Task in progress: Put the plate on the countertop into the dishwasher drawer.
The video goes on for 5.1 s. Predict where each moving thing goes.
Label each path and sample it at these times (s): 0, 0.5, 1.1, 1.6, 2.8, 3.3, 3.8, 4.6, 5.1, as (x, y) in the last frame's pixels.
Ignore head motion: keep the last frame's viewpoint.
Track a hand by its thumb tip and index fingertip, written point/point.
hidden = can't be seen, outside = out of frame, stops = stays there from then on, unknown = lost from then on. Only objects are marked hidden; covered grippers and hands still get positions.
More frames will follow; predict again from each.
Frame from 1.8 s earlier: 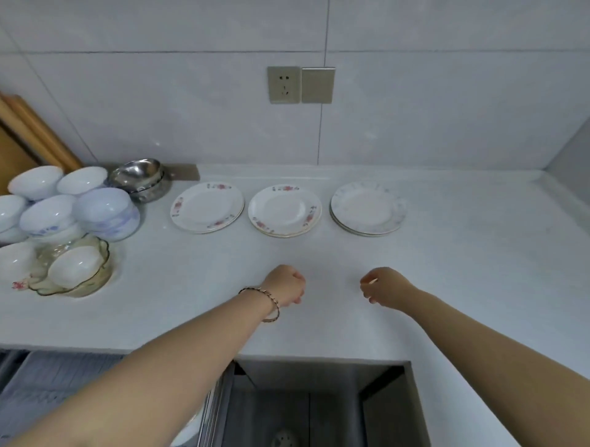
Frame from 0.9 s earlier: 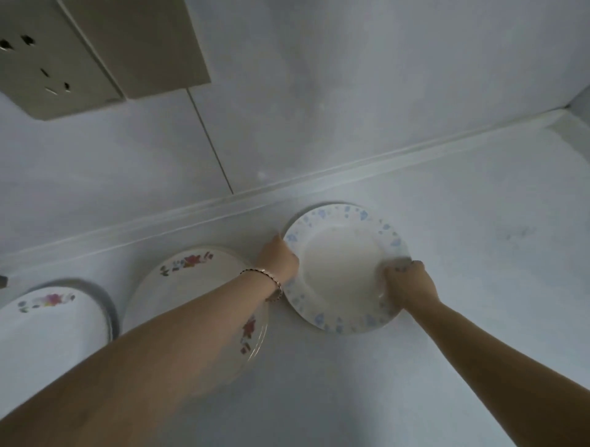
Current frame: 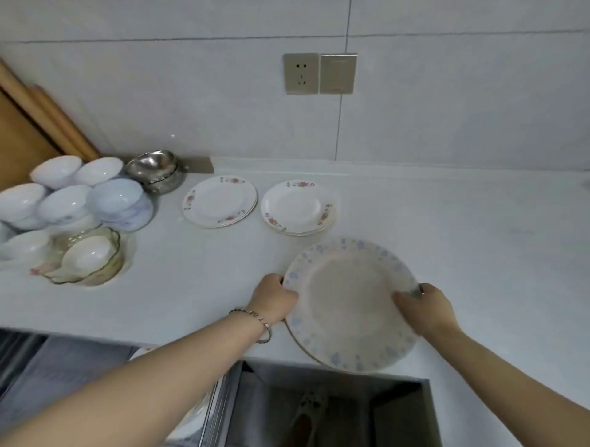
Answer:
stack of blue-patterned plates: (352, 304) outside outside (26, 404) (82, 381) (82, 375) stops
left hand: (292, 294)/(298, 299) outside outside outside/(12, 395) (59, 379)/(65, 363) (45, 397)/(56, 405) outside (267, 244)/(272, 249) (276, 218)/(271, 228)
right hand: (395, 293)/(403, 297) (252, 421)/(259, 424) outside/(84, 446) (77, 414)/(86, 408) (116, 402)/(115, 422) (73, 438)/(97, 434) outside (345, 267)/(345, 267) (329, 201)/(339, 201)

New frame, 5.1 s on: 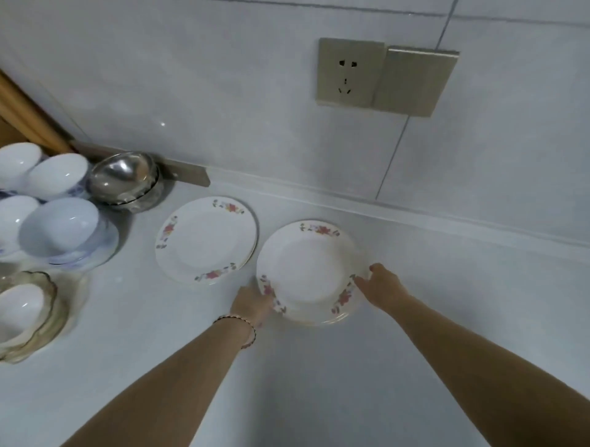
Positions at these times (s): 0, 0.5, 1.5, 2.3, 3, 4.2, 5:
stack of pink floral plates: (310, 271) (314, 284) outside outside outside (1, 431) (1, 431)
left hand: (273, 294)/(266, 302) (271, 297)/(267, 289) outside outside outside outside outside
right hand: (356, 277)/(371, 272) (355, 266)/(360, 267) outside outside outside outside outside

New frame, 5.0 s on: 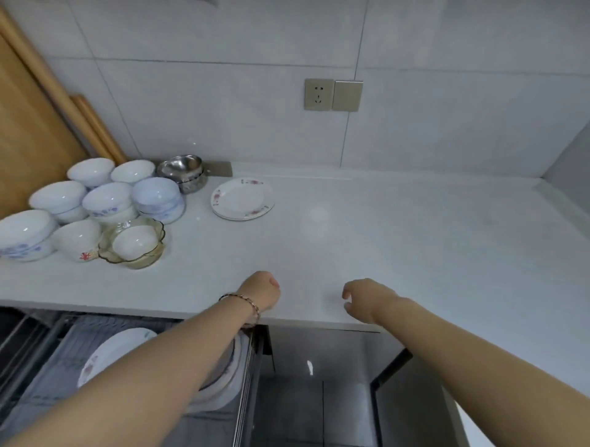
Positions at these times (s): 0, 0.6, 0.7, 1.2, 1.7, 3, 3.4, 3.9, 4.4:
stack of pink floral plates: (242, 198) (242, 198) (242, 198) (245, 202) (265, 210) (62, 430) (64, 402) (111, 379) (124, 368)
left hand: (273, 291)/(279, 291) (227, 212)/(230, 209) (226, 210)/(227, 207) (221, 217)/(222, 216) (236, 229)/(232, 225) outside outside/(9, 425) (64, 384)/(74, 381) (82, 367)/(92, 359)
right hand: (349, 299)/(345, 294) (291, 208)/(290, 207) (281, 200)/(284, 198) (267, 204)/(274, 204) (291, 211)/(296, 212) (116, 428)/(123, 425) (101, 408)/(108, 405) (125, 403)/(136, 398) (137, 396)/(153, 390)

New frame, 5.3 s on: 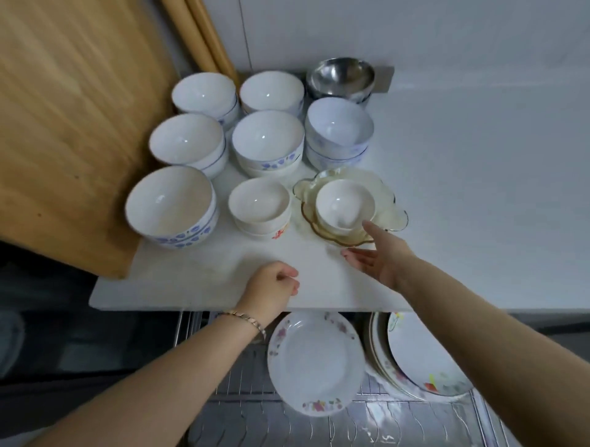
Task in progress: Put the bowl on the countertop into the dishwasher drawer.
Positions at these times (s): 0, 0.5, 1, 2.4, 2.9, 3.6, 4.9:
scalloped glass dish holding white bowls: (347, 207) (337, 304) (223, 378) (237, 328) stops
small white bowls with red motif: (260, 207) (260, 207) (260, 207) (260, 207) (283, 227) outside outside
left hand: (287, 282)/(299, 277) (297, 339)/(283, 307) (194, 399)/(195, 386) (225, 274)/(226, 270) (257, 247)/(253, 230) outside/(345, 432) (321, 432)/(314, 430)
right hand: (358, 227)/(356, 238) (362, 348)/(357, 328) (233, 399)/(243, 381) (244, 276)/(244, 289) (285, 243)/(288, 234) outside/(373, 424) (371, 438)/(371, 420)

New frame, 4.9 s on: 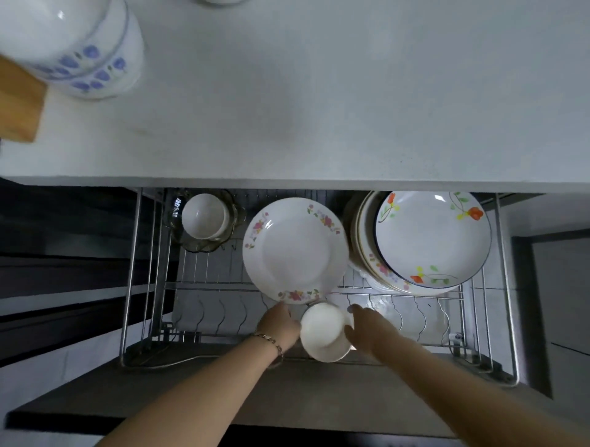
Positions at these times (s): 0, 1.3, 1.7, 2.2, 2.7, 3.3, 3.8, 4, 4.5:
stack of white bowls with blue flowers: (69, 44) (278, 150) (459, 343) (437, 335) (437, 335) (434, 336) (417, 304) stops
left hand: (294, 317)/(288, 316) (210, 188)/(221, 141) (415, 348)/(432, 305) (411, 336)/(416, 311) (415, 332)/(416, 304) (416, 335)/(406, 312) (357, 274)/(371, 276) (253, 184)/(269, 178) (86, 81)/(97, 75)
right hand: (345, 324)/(348, 309) (309, 202)/(308, 160) (515, 332)/(481, 308) (485, 318)/(465, 298) (465, 310)/(450, 287) (469, 306)/(456, 286) (438, 296)/(425, 284) (339, 194)/(329, 191) outside

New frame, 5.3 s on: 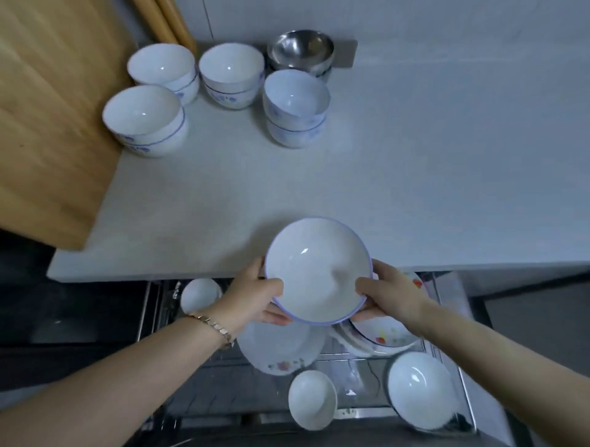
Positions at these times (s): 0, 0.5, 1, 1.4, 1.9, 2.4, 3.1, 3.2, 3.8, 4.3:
stack of white bowls with blue flowers: (318, 270) (455, 410) (431, 399) stops
stack of pale blue bowls: (296, 107) (296, 107) (296, 107) (296, 107) (296, 107) (296, 107) (296, 107) (295, 105) (286, 191) (263, 302)
left hand: (278, 291)/(284, 262) (416, 411)/(416, 375) (398, 405)/(394, 373) (399, 396)/(385, 367) (404, 395)/(379, 372) (276, 303)/(286, 303) (183, 201)/(186, 202) (186, 206)/(190, 207) (254, 171)/(241, 172) (223, 326)/(230, 286)
right hand: (357, 290)/(344, 271) (473, 385)/(452, 361) (456, 376)/(441, 362) (445, 368)/(429, 353) (441, 372)/(430, 344) (328, 301)/(324, 303) (284, 108)/(298, 124) (284, 115)/(293, 117) (307, 216)/(304, 208) (298, 326)/(280, 318)

